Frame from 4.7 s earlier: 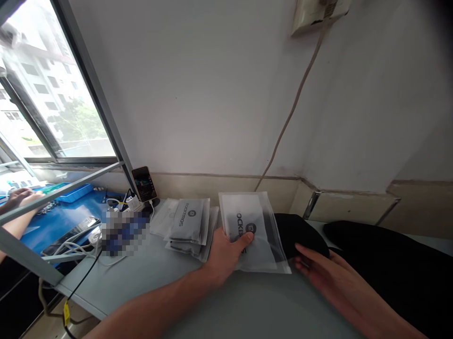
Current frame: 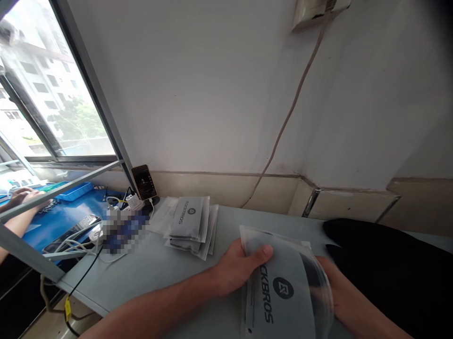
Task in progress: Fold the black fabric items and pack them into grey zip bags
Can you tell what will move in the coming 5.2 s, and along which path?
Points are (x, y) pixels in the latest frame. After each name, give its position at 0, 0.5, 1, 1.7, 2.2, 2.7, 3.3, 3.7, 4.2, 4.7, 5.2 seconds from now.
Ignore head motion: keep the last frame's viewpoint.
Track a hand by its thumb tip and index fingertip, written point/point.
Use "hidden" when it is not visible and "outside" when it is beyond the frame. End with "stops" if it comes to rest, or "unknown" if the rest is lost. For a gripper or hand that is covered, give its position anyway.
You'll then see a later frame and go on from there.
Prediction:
frosted grey ROCKBROS zip bag: (285, 287) (284, 286) (271, 276) (269, 275) (279, 255) (260, 234) (280, 276) (285, 280) (279, 265) (297, 299) (287, 301)
left hand: (268, 243)/(276, 255) (275, 250)/(277, 253) (260, 235)/(261, 239) (252, 228)/(249, 230) (266, 241)/(259, 234) (262, 238)/(251, 223) (259, 243)/(254, 228) (258, 246)/(241, 247) (249, 228)/(238, 239) (273, 298)/(248, 284) (266, 260)/(239, 285)

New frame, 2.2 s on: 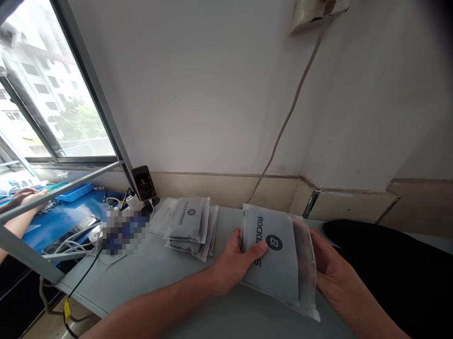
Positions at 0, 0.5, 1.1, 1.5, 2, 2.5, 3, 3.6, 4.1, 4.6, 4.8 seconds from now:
frosted grey ROCKBROS zip bag: (279, 256) (260, 235) (283, 278) (291, 283) (288, 267) (310, 303) (298, 304) (297, 325) (295, 323) (299, 267) (292, 243)
left hand: (266, 242)/(259, 235) (262, 239)/(251, 224) (258, 244)/(254, 229) (258, 247)/(241, 249) (249, 229)/(238, 240) (274, 299)/(248, 286) (266, 261)/(239, 287) (278, 261)/(268, 261) (277, 267)/(269, 272) (245, 232)/(239, 236) (251, 234)/(243, 227)
right hand: (288, 248)/(285, 222) (285, 247)/(281, 233) (300, 251)/(293, 248) (299, 249)/(296, 253) (302, 234)/(301, 245) (297, 236)/(304, 249) (292, 239)/(298, 254) (273, 267)/(279, 283) (277, 262)/(287, 280) (319, 229)/(320, 239) (328, 232)/(329, 238)

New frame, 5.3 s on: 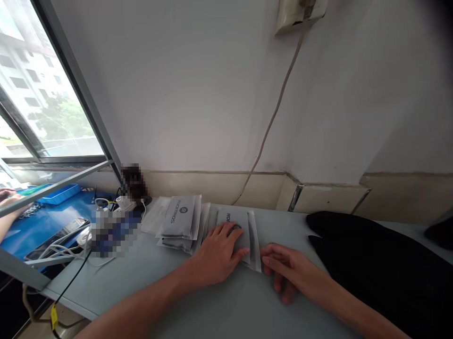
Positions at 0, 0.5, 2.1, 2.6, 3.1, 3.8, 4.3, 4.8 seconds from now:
black fabric item: (384, 273) (384, 273) (335, 303) (347, 310) (336, 287) (321, 261) (309, 253) (327, 282)
left hand: (249, 250)/(247, 232) (161, 204)/(160, 202) (263, 298)/(274, 281) (279, 272)/(282, 257) (270, 208)/(273, 206) (313, 328)/(312, 303) (296, 304)/(293, 262) (270, 246)/(268, 246)
right hand: (257, 257)/(261, 262) (263, 247)/(259, 238) (312, 233)/(317, 230) unknown

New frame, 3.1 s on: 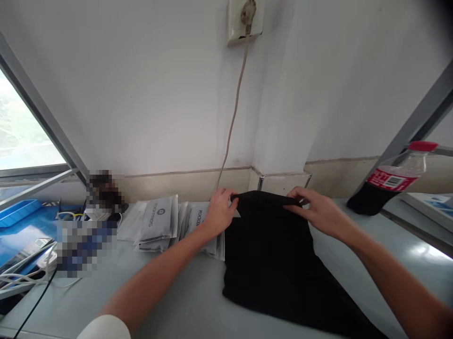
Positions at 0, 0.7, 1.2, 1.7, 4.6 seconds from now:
black fabric item: (280, 259) (271, 240) (261, 235) (269, 256) (253, 254)
left hand: (236, 201)/(239, 199) (265, 297)/(266, 277) (257, 281)/(254, 245) (235, 235)/(235, 236) (144, 225)/(148, 218)
right hand: (285, 207)/(292, 209) (272, 238)/(264, 224) (279, 253)/(274, 253) (277, 244)/(258, 223) (247, 230)/(252, 241)

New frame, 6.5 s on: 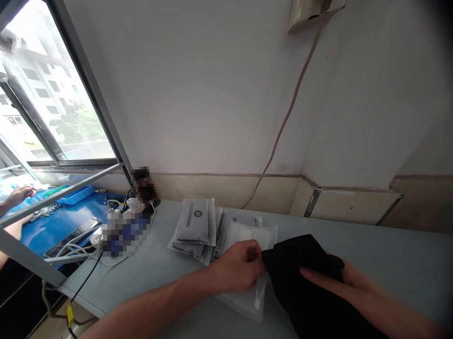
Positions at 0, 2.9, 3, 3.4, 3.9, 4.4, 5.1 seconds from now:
frosted grey ROCKBROS zip bag: (249, 264) (296, 285) (286, 277) (273, 263) (270, 281) (268, 275) (261, 245)
black fabric item: (311, 290) (332, 311) (322, 311) (322, 313) (323, 319) (321, 310) (298, 235)
left hand: (280, 265)/(261, 265) (301, 295)/(286, 253) (289, 283)/(275, 245) (273, 257)/(262, 234) (281, 280)/(275, 266) (276, 264)/(271, 261) (262, 240)/(259, 236)
right hand: (298, 261)/(293, 260) (286, 265)/(291, 276) (289, 260)/(285, 263) (293, 261)/(279, 251) (285, 267)/(272, 249) (289, 266)/(281, 255) (302, 245)/(301, 247)

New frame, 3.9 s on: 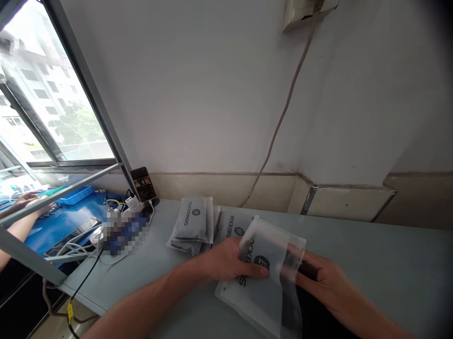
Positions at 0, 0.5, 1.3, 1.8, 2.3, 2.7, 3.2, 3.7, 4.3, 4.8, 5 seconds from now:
frosted grey ROCKBROS zip bag: (265, 275) (263, 270) (256, 241) (265, 250) (269, 261) (273, 274) (277, 280) (280, 259) (275, 278) (274, 274) (268, 269)
black fabric item: (315, 311) (312, 302) (292, 231) (312, 237) (316, 252) (322, 275) (308, 282) (307, 270) hidden hidden hidden
left hand: (275, 273)/(270, 261) (270, 259)/(266, 257) (257, 236)/(255, 232) (253, 230)/(259, 234) (249, 228)/(262, 243) (253, 229)/(260, 243) (256, 233)/(272, 254) (263, 241)/(265, 241) (271, 250)/(266, 239) (266, 243)/(263, 239) (261, 240)/(257, 234)
right hand: (280, 262)/(268, 245) (283, 261)/(276, 251) (295, 240)/(295, 242) (294, 244)/(286, 228) (292, 248)/(283, 237) (295, 272)/(288, 258) (277, 270)/(271, 265) (286, 247)/(279, 247) (286, 267)/(265, 248) (285, 259)/(271, 243) (283, 264)/(270, 252)

